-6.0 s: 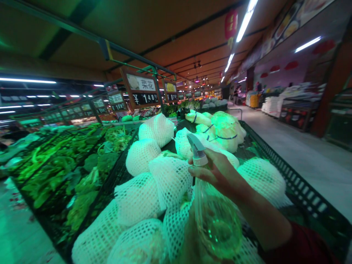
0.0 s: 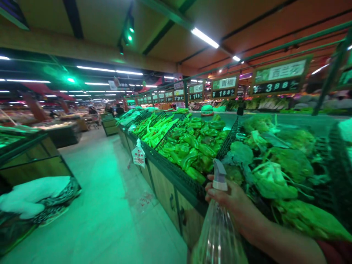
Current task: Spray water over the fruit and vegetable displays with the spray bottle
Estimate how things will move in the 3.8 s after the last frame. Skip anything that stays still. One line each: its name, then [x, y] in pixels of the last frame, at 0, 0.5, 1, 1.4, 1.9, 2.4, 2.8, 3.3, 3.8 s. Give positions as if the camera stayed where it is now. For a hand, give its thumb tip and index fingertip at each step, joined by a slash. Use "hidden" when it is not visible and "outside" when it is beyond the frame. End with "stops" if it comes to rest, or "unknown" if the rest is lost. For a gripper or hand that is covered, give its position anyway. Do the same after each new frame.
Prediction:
clear plastic spray bottle: [219, 222] [199, 170] [198, 161] [178, 157] [177, 158] [187, 160] [185, 164] [173, 158] [168, 156]
right hand: [207, 187]/[207, 182] [196, 150]/[196, 150] [197, 141]/[201, 143] [177, 139]/[185, 140] [172, 137]/[183, 138] [179, 136]/[190, 139] [179, 139]/[189, 142] [170, 136]/[181, 138] [161, 134]/[170, 135]

